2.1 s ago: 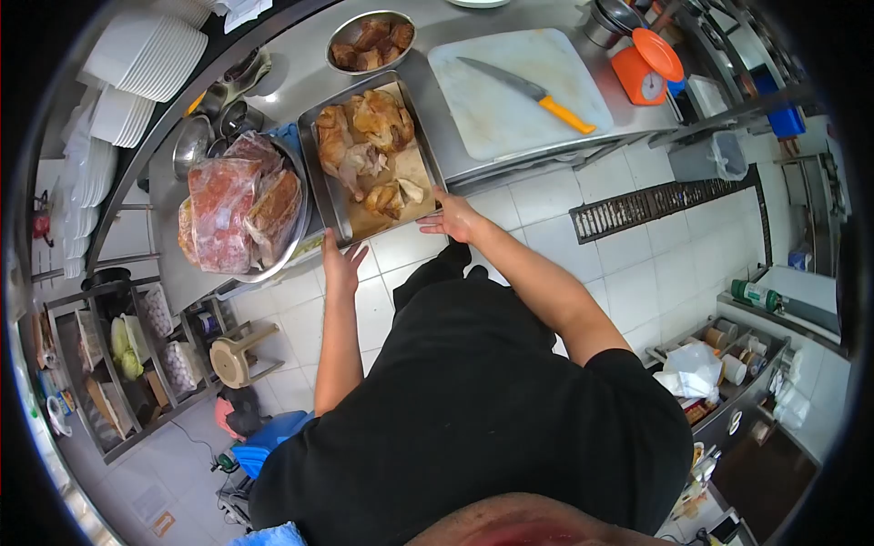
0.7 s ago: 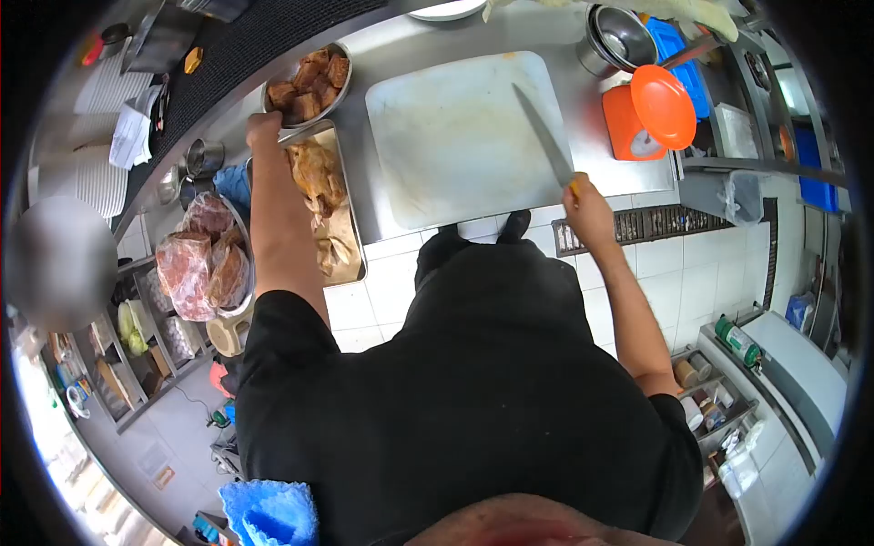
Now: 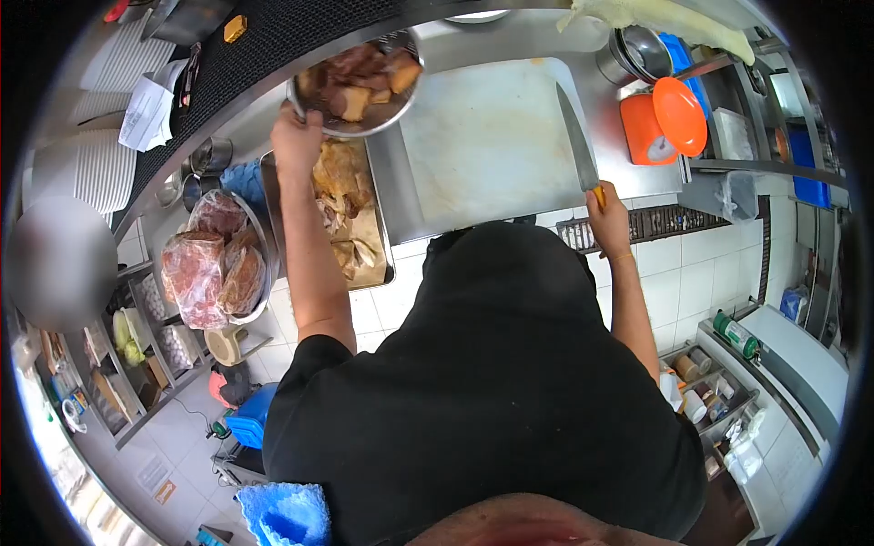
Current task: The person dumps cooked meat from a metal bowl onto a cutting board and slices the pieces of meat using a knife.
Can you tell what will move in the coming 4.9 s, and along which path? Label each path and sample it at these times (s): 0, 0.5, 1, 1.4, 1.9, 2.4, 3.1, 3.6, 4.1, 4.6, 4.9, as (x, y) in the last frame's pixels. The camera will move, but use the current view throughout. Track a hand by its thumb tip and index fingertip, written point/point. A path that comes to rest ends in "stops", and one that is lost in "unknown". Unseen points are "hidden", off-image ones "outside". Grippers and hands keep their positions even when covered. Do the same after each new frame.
yellow-handled knife: (584, 158) (574, 155) (586, 156) (588, 174) (516, 188) (558, 202) (612, 269) (559, 221) (531, 217) (499, 184) (521, 206)
metal strainer bowl: (356, 83) (482, 79) (356, 70) (332, 76) (318, 75) stops
cooked meat piece: hidden (533, 157) (533, 157) (533, 157) (533, 157) (533, 157) (533, 202) (491, 179) stops
cooked meat piece: hidden (543, 161) (543, 161) (543, 161) (543, 161) (428, 140) (414, 127) stops
left hand: (317, 109)/(310, 111) (427, 116)/(423, 113) (332, 109)/(332, 111) (317, 109)/(321, 125) (338, 101)/(324, 93) (428, 135)/(416, 98) (527, 210)/(522, 182) (492, 198)/(472, 163) (486, 194)/(472, 166) (485, 192)/(472, 163) unknown
right hand: (589, 193)/(596, 184) (582, 186)/(589, 174) (590, 190)/(597, 179) (592, 213)/(599, 202) (535, 220)/(543, 211) (570, 235)/(579, 230) (622, 303)/(627, 301) (577, 262)/(590, 259) (548, 250)/(561, 238) (518, 213)/(530, 205) (537, 241)/(549, 234)

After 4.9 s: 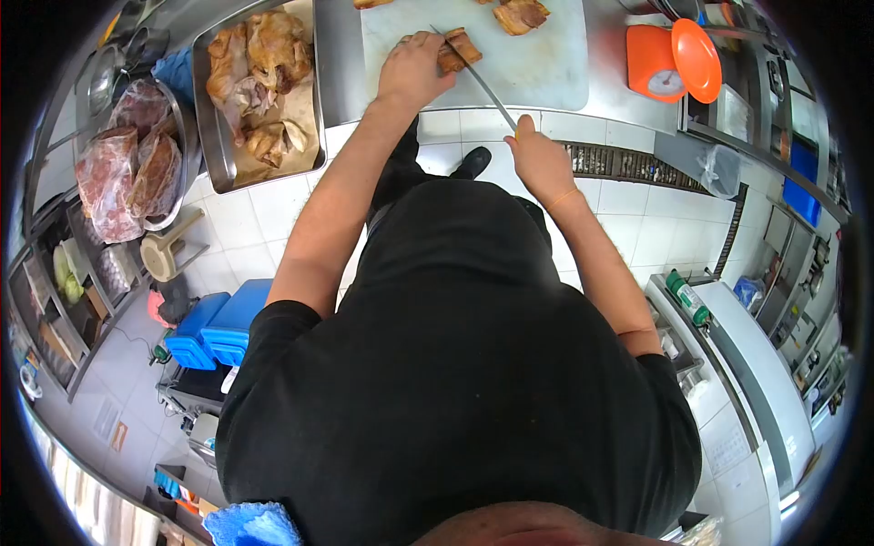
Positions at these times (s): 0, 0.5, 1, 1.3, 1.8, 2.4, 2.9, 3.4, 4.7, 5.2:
yellow-handled knife: (492, 94) (526, 97) (573, 173) (579, 185) (585, 184) (545, 122) (507, 87) (504, 89) (503, 112) (458, 67)
cooked meat piece: (459, 50) (460, 50) (489, 63) (489, 63) (489, 63) (466, 53) (456, 50) (462, 50) (455, 49) (455, 48)
right hand: (506, 136)/(521, 131) (544, 143)/(548, 139) (589, 184)/(575, 212) (601, 201)/(584, 225) (600, 196)/(582, 223) (545, 153)/(554, 147) (517, 125)/(530, 114) (520, 129)/(532, 117) (518, 152)/(532, 142) (471, 102)/(483, 96)

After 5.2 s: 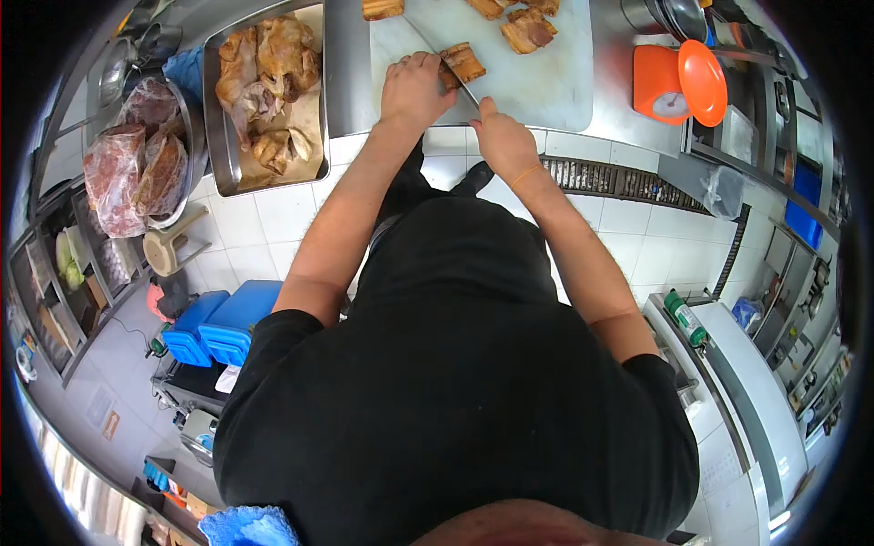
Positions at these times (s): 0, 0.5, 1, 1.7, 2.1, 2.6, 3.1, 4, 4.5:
yellow-handled knife: (463, 85) (506, 150) (515, 133) (593, 172) (577, 188) (548, 154) (551, 131) (539, 152) (506, 92)
cooked meat piece: (460, 66) (460, 66) (453, 69) (412, 76) stops
cooked meat piece: (382, 8) (382, 8) (382, 8) (382, 8) (382, 8) (387, 1) (417, 2) (508, 99) (506, 95)
cooked meat piece: (529, 30) (529, 30) (529, 30) (529, 30) (556, 64) (561, 69) stops
left hand: (448, 89)/(433, 59) (451, 93)/(436, 60) (450, 97)/(428, 61) (491, 80)/(475, 47) (569, 102)/(550, 50) (382, 15)/outside (414, 19)/outside (497, 119)/(494, 77) (497, 117)/(496, 75)
right hand: (474, 120)/(486, 115) (520, 193)/(533, 184) (523, 171)/(535, 164) (583, 200)/(594, 204) (569, 215)/(579, 224) (552, 191)/(565, 193) (553, 161)/(567, 165) (540, 191)/(556, 191) (507, 127)/(522, 123)

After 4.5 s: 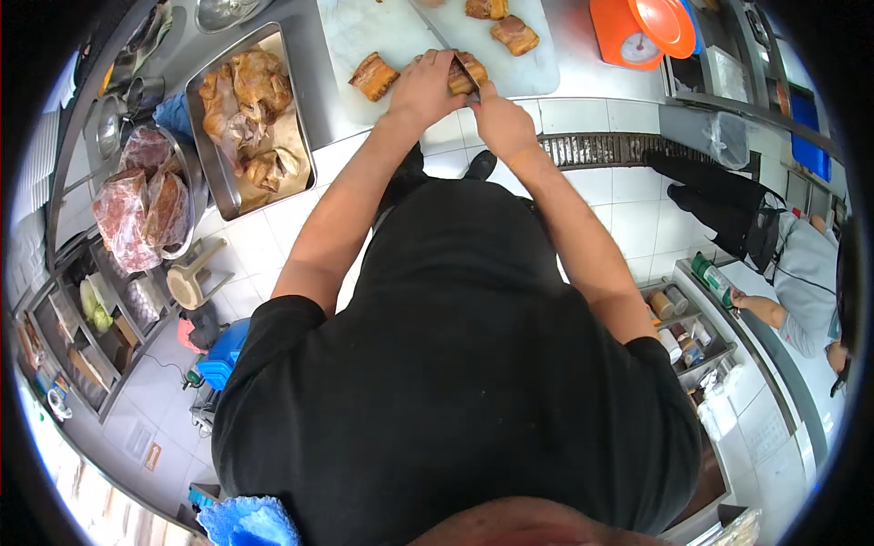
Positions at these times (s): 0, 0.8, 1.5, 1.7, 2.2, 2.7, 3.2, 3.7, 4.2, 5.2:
yellow-handled knife: (463, 70) (499, 127) (471, 95) (467, 85) (460, 83) (505, 91) (516, 111) (502, 92) (498, 90) (560, 139)
left hand: (460, 96)/(449, 56) (443, 74)/(437, 58) (443, 73)/(435, 62) (443, 72)/(436, 60) (442, 71)/(437, 59) (465, 89)/(448, 52) (482, 87)/(460, 53) (478, 83)/(460, 50) (477, 84)/(463, 50) (374, 274)/(366, 276)
right hand: (471, 103)/(487, 97) (507, 167)/(526, 159) (481, 133)/(498, 131) (476, 125)/(492, 122) (464, 116)/(480, 111) (516, 131)/(530, 116) (530, 152)/(545, 137) (512, 128)/(528, 121) (507, 124)/(521, 117) (570, 187)/(585, 187)

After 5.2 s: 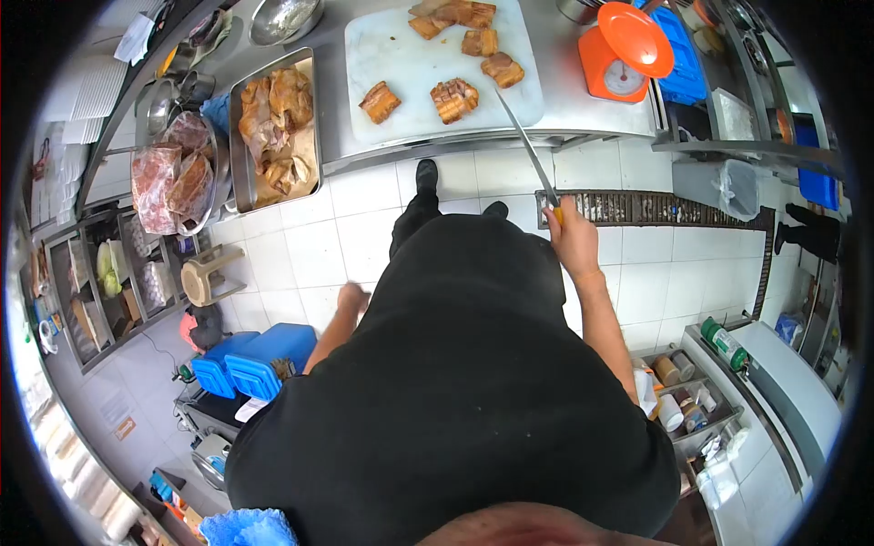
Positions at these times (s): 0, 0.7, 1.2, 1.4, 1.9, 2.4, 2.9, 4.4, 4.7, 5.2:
yellow-handled knife: (535, 161) (531, 164) (508, 161) (508, 161) (504, 162) (521, 155) (507, 151) (461, 134) (498, 113) (519, 105)
cooked meat piece: (455, 100) (455, 100) (454, 92) (455, 93) (456, 94) (454, 99) (453, 100) (381, 101) stops
left hand: (366, 295)/(359, 296) (415, 146)/(408, 143) (466, 109)/(460, 103) (464, 106)/(460, 101) (463, 108)/(461, 103) (454, 119)/(437, 85) (453, 124)/(429, 74) (364, 125)/(330, 96) (369, 84)/(340, 55) (441, 19)/outside
right hand: (546, 207)/(561, 208) (539, 207)/(556, 205) (521, 205)/(540, 203) (520, 206)/(538, 202) (515, 204)/(533, 201) (529, 201)/(546, 199) (512, 179)/(526, 171) (475, 166)/(491, 162) (505, 149)/(523, 149) (528, 141)/(545, 141)

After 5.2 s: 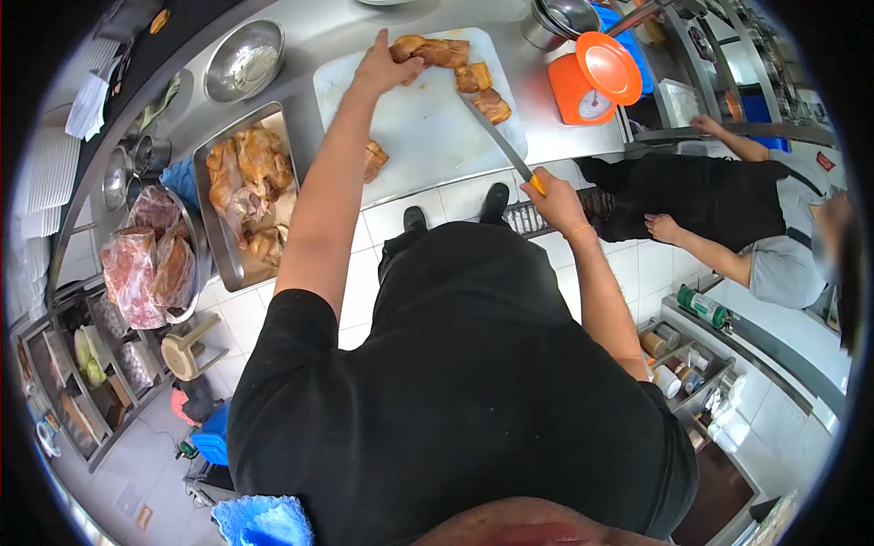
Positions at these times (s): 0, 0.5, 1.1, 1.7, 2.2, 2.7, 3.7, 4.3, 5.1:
yellow-handled knife: (509, 150) (531, 145) (524, 147) stops
cooked meat piece: (406, 56) (356, 64) (361, 61) (340, 64) (340, 66) (325, 48) (353, 59) stops
cooked meat piece: (411, 46) (411, 46) (423, 55) (355, 67) stops
left hand: (420, 62)/(382, 33) (361, 73)/(325, 62) (434, 66)/(445, 31) (353, 83)/(333, 48) (355, 75)/(317, 53) (342, 53)/(297, 46) (343, 74)/(329, 67) (354, 117)/(347, 126) (355, 119)/(343, 118)
right hand: (524, 186)/(537, 182) (560, 172)/(564, 162) (555, 173)/(559, 162) (551, 179)/(558, 169) stops

